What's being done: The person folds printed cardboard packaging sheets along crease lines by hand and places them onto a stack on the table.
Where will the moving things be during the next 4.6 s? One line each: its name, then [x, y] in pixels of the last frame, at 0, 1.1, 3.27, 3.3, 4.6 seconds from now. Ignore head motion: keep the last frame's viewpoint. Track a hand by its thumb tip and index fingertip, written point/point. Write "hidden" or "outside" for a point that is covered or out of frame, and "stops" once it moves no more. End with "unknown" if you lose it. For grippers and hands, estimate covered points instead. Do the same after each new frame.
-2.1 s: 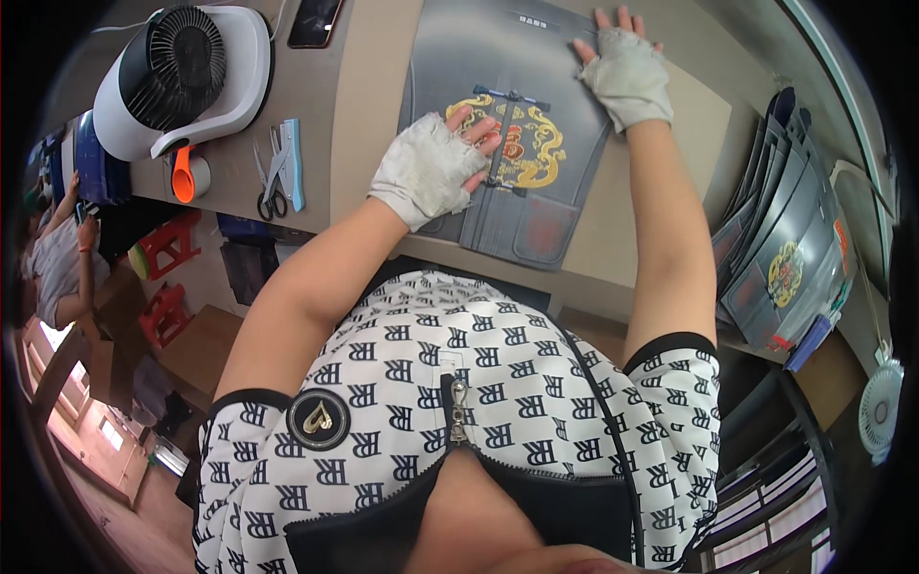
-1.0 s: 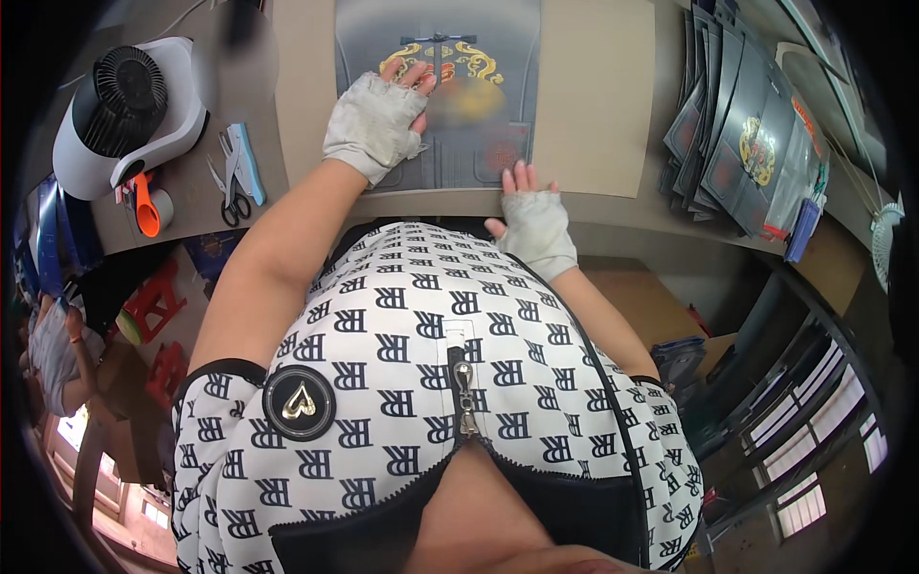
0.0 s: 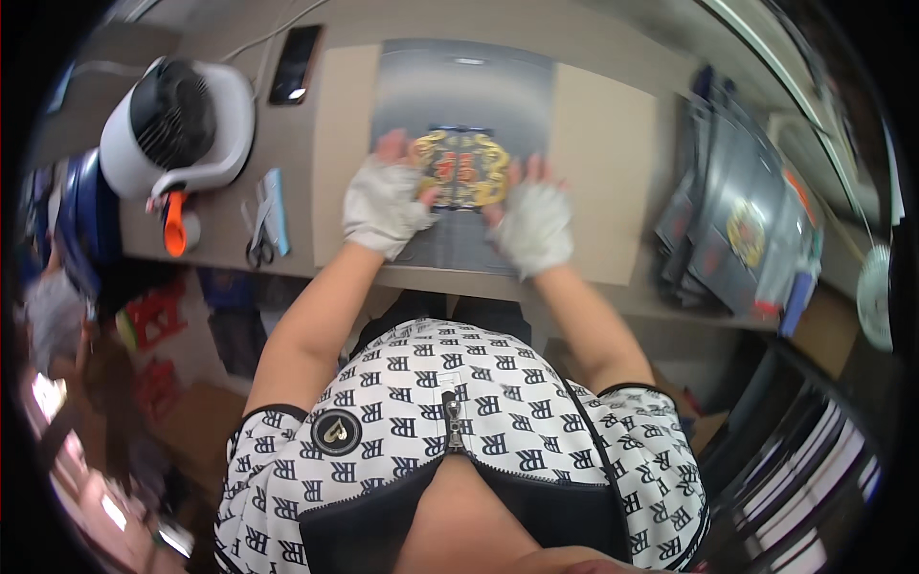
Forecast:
grey printed cardboard sheet with gold emblem: [461, 151] [732, 201] [734, 237] stops
grey printed cardboard sheet with gold emblem: [589, 165] [589, 165] [420, 191] [419, 193] [446, 191]
left hand: [429, 193]/[417, 140] [635, 221]/[628, 167] [434, 152]/[422, 114] [433, 155]/[421, 116] [431, 237]/[429, 184]
right hand: [492, 206]/[519, 162] [698, 218]/[723, 219] [449, 175]/[464, 192] [449, 176]/[461, 191] [453, 165]/[456, 173]

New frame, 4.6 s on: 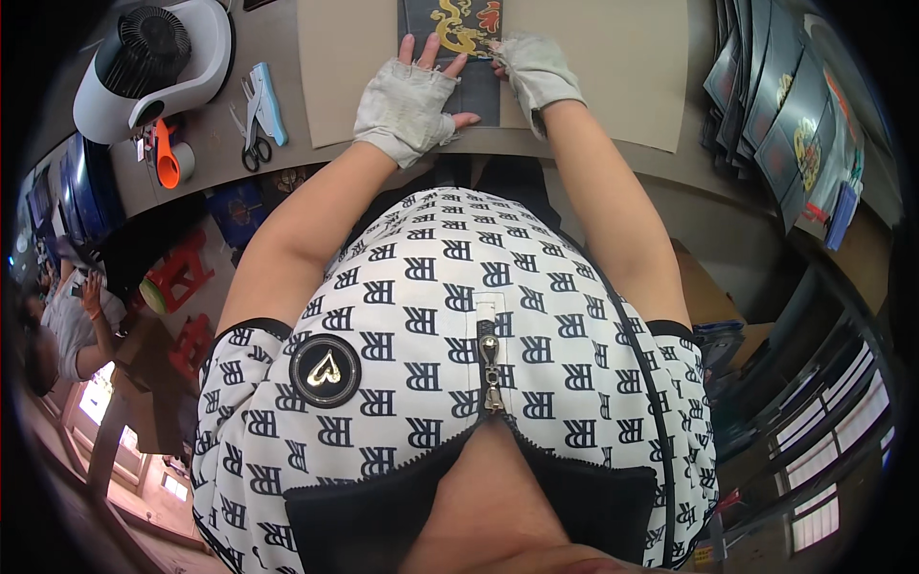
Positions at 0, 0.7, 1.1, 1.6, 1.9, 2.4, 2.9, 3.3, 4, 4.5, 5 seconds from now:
grey printed cardboard sheet with gold emblem: [500, 29] [500, 20] [504, 26] [485, 21] [479, 42] [485, 21] [464, 31] [450, 33] [467, 30] [464, 31] [457, 37]
left hand: [469, 115]/[462, 55] [457, 106]/[451, 49] [422, 54]/[413, 10] outside outside [416, 100]/[393, 56] outside outside [366, 55]/[332, 19] [395, 45]/[375, 13] [400, 43]/[374, 14]
right hand: [486, 41]/[489, 52] [463, 87]/[475, 43] [467, 88]/[481, 43] [458, 116]/[472, 64] [446, 151]/[462, 98] [455, 114]/[471, 62] [433, 137]/[448, 81] [420, 136]/[430, 84] [613, 72]/[670, 77] [625, 79]/[658, 38] [475, 95]/[470, 36]

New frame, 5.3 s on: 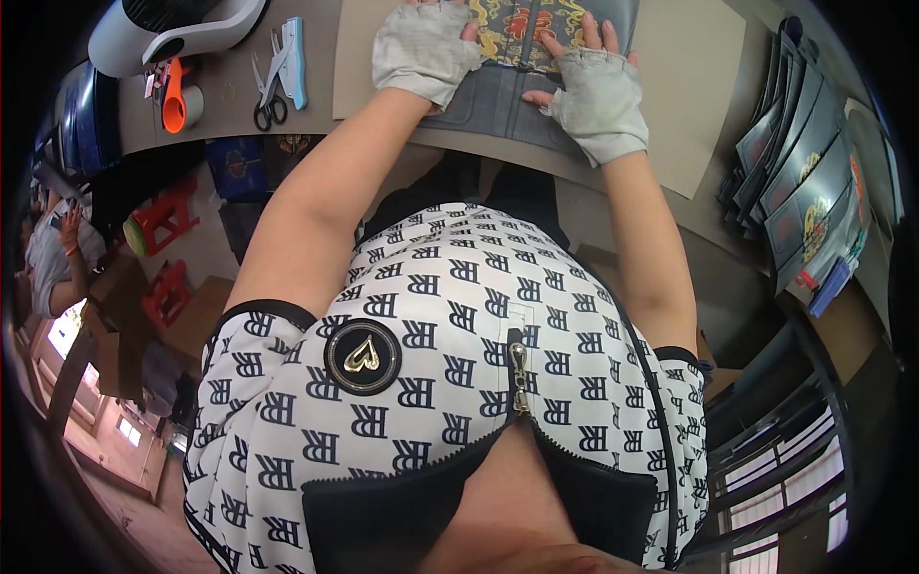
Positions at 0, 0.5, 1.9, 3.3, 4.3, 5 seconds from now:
grey printed cardboard sheet with gold emblem: [527, 36] [530, 38] [537, 7] outside [797, 149] [796, 156]
grey printed cardboard sheet with gold emblem: [675, 86] [675, 86] [675, 86] [675, 86] [675, 86] [487, 25]
left hand: [474, 25]/outside [511, 56]/[525, 18] [497, 66]/[517, 31] [488, 54]/outside [728, 97]/[706, 108] [335, 48]/[308, 41]
right hand: [531, 94]/[543, 33] [529, 96]/[543, 33] outside [552, 169]/[577, 123] [758, 184]/[784, 194] [608, 100]/[652, 84]

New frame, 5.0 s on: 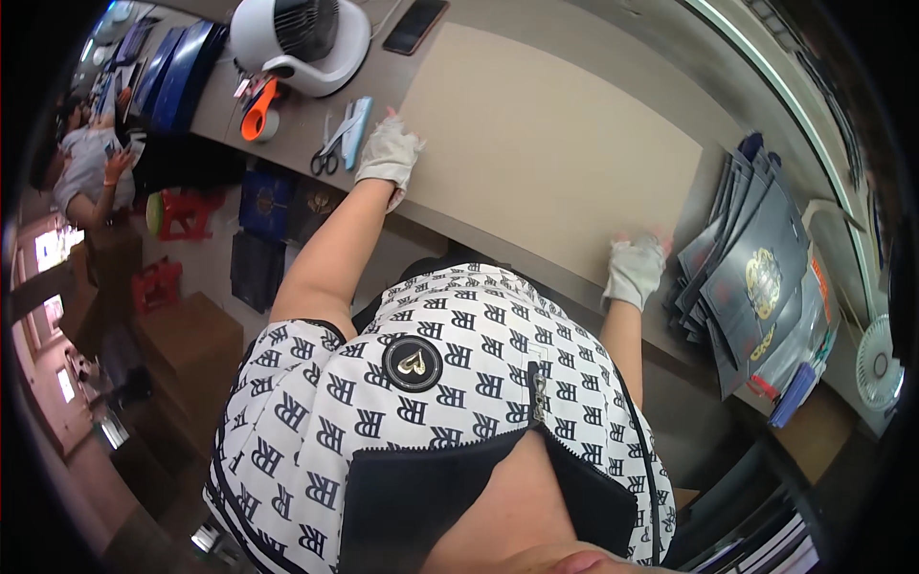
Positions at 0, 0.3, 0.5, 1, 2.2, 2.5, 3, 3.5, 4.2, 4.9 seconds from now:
grey printed cardboard sheet with gold emblem: [538, 151] [521, 151] [511, 144] [501, 153] [518, 162] [511, 165] [512, 169] [520, 178] [523, 176] [524, 160]
left hand: [418, 130]/[397, 114] [403, 110]/[395, 106] [401, 128]/[398, 121] [393, 116]/[407, 119] [527, 132]/[532, 102] [528, 146]/[536, 114] [480, 201]/[500, 170] [479, 237]/[501, 199] [479, 237]/[502, 201] [437, 178]/[436, 140]
right hand: [612, 232]/[650, 221] [639, 230]/[673, 241] [624, 223]/[659, 230] [538, 189]/[575, 175] [527, 174]/[526, 174] [514, 189]/[530, 207] [508, 190]/[516, 204] [513, 193]/[520, 212] [512, 196]/[519, 210] [497, 202]/[518, 169]

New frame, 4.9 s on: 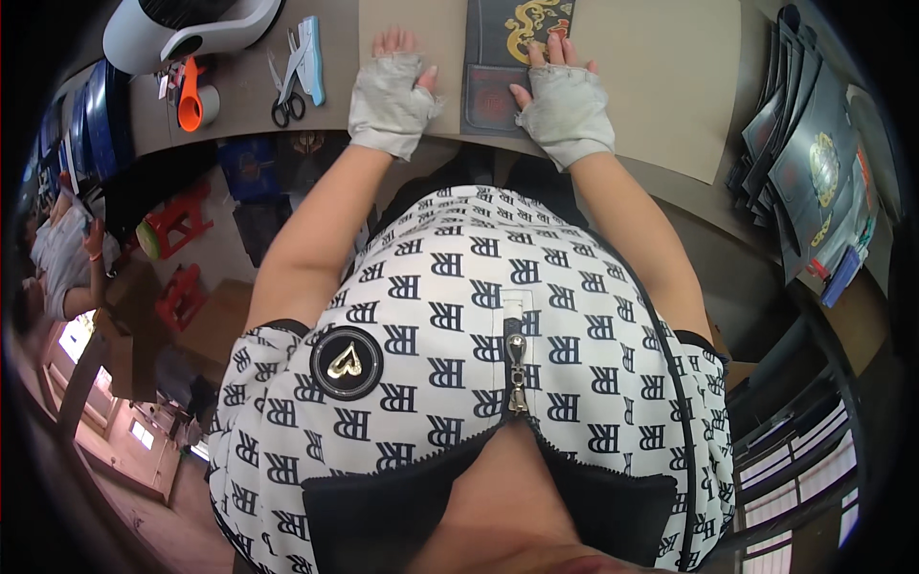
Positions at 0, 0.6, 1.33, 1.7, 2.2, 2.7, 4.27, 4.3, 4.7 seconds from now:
grey printed cardboard sheet with gold emblem: [560, 32] [556, 38] [556, 41] [549, 28] [543, 27] [520, 27] [525, 36] stops
left hand: [439, 75]/[425, 34] outside [481, 13]/outside [449, 155]/[445, 115] [449, 36]/[439, 26] [456, 36]/outside [489, 36]/[469, 2] [488, 36]/[470, 2] [493, 39]/[479, 4]
right hand: [518, 87]/[534, 45] [514, 110]/[530, 66] [508, 109]/[525, 62] [503, 95]/[522, 51] [520, 97]/[530, 51] [673, 92]/[693, 106] [534, 60]/[557, 10] [534, 60]/[556, 10] [533, 68]/[552, 16]

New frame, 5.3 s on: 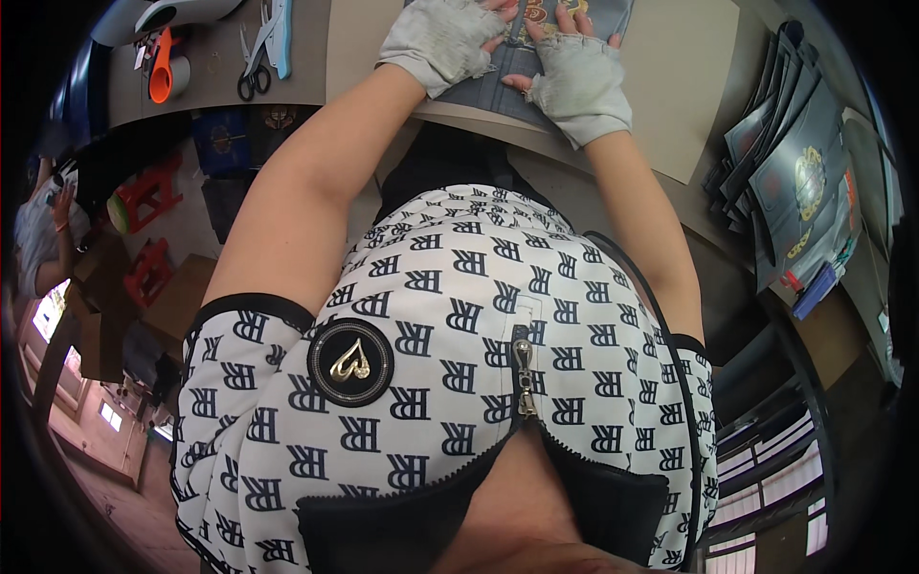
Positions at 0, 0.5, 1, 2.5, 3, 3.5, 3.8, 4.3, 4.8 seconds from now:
grey printed cardboard sheet with gold emblem: [523, 23] [518, 22] [524, 22] [532, 26] [538, 33] [518, 11] [512, 2] [508, 4] [514, 21]
left hand: [497, 33]/[508, 7] [497, 34]/[504, 6] [498, 36]/[506, 8] [503, 112]/[518, 75] [510, 129]/[526, 91] [489, 91]/[510, 55] [485, 75]/[504, 40] [486, 86]/[502, 50] [487, 105]/[500, 67]
right hand: [516, 79]/[534, 16] [511, 81]/[528, 17] [507, 89]/[517, 44] outside outside [524, 125]/[548, 64] [513, 188]/[528, 126] [566, 53]/[597, 16] outside

